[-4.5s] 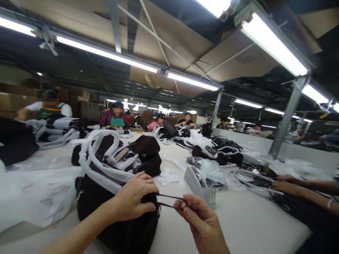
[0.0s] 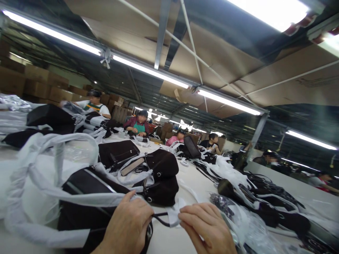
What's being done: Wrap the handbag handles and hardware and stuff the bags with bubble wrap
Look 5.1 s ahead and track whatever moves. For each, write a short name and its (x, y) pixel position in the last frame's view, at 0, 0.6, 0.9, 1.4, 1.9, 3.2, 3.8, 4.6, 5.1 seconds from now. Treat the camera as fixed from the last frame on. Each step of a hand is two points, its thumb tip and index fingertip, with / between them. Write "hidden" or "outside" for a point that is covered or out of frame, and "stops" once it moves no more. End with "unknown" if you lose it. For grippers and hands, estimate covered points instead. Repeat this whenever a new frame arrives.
white wrapping paper strip: (175, 214) (163, 226) (164, 223) (157, 221) (168, 224) (161, 201) (161, 198) (160, 212) (163, 221)
left hand: (145, 213)/(151, 225) (148, 223)/(154, 231) (133, 229)/(152, 216) (142, 228)/(152, 216) (147, 218)/(151, 225) (140, 214)/(148, 212) (143, 205)/(146, 209) (141, 210)/(148, 212) (147, 211)/(152, 215)
right hand: (186, 221)/(180, 221) (163, 225)/(158, 206) (162, 223)/(158, 206) (159, 221)/(152, 198) (167, 248)/(169, 193) (149, 210)/(147, 215) (155, 225)/(149, 226) (152, 208)/(154, 214) (153, 209)/(158, 203)

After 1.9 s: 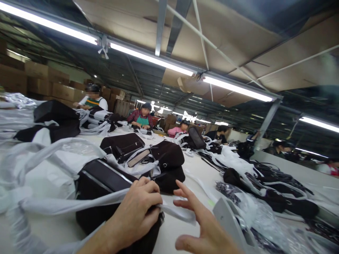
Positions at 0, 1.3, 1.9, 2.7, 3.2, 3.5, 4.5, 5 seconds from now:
black handbag with white-wrapped handles: (111, 201) (111, 199) (108, 201) (106, 200) (104, 202) (105, 203) (127, 195) (111, 201)
white wrapping paper strip: (177, 212) (169, 190) (169, 188) (169, 201) (173, 209) (173, 207) (170, 190) (170, 189)
left hand: (157, 206)/(161, 214) (149, 203)/(157, 201) (151, 194)/(155, 198) (150, 199)/(157, 201) (155, 200)/(161, 204) (154, 201)/(157, 206) (158, 196)/(158, 197) (158, 193)/(157, 200)
right hand: (177, 234)/(177, 183) (158, 200)/(156, 203) (165, 213)/(159, 214) (161, 197)/(163, 202) (161, 198)/(167, 193) (161, 195)/(163, 187) (248, 220)/(250, 223) outside

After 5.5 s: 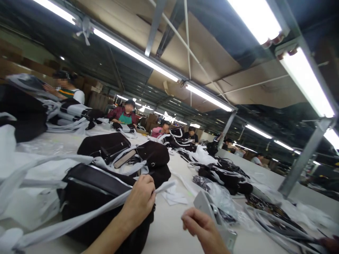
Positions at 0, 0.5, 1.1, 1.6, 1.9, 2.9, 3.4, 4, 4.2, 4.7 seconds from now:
white wrapping paper strip: (164, 187) (163, 190) (162, 190) (167, 201) (168, 213) (165, 196) (165, 198) (167, 194) (164, 190) (161, 197)
left hand: (153, 193)/(155, 199) (150, 196)/(152, 201) (151, 190)/(151, 201) (149, 201)/(147, 206) (149, 207)/(149, 201) (149, 198)/(149, 199) (149, 211)/(157, 210) (150, 202)/(154, 205) (150, 198)/(154, 202) (149, 198)/(155, 200)
right hand: (183, 222)/(184, 232) (154, 197)/(155, 208) (154, 196)/(154, 206) (155, 200)/(156, 188) (155, 199)/(156, 184) (154, 199)/(152, 196) (154, 197)/(151, 199) (158, 194)/(155, 196) (163, 197)/(159, 194) (158, 194)/(155, 199)

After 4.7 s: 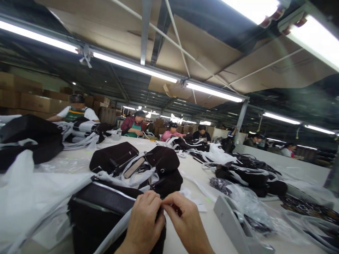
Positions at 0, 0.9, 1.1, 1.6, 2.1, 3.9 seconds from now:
black handbag with white-wrapped handles: (109, 219) (109, 224) (109, 225) (109, 225) (109, 222) (118, 159)
white wrapping paper strip: (168, 206) (171, 195) (173, 197) (172, 197) (173, 203) hidden
right hand: (164, 203)/(162, 209) (178, 204)/(168, 215) (166, 202)/(163, 215) (162, 209)/(163, 215) (161, 204)/(161, 210) (121, 163)/(126, 152)

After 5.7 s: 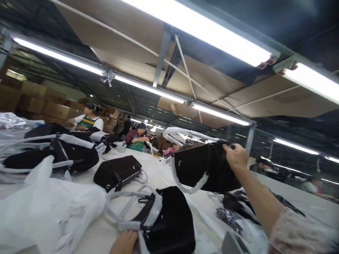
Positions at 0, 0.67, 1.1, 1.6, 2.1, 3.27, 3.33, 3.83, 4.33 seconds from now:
black handbag with beige strap: (206, 167) (213, 224) outside outside outside outside outside outside outside
right hand: (224, 144)/(226, 147) (272, 217)/(267, 213) outside outside outside/(218, 239) unknown

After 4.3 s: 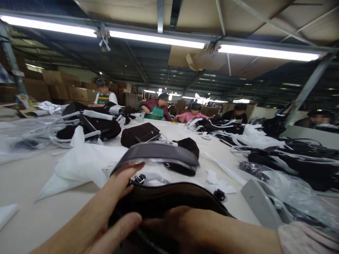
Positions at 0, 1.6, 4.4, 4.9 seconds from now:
black handbag with beige strap: (169, 215) (160, 205) (173, 187) (173, 187)
right hand: (165, 245)/(149, 228) (215, 204)/(216, 208) unknown

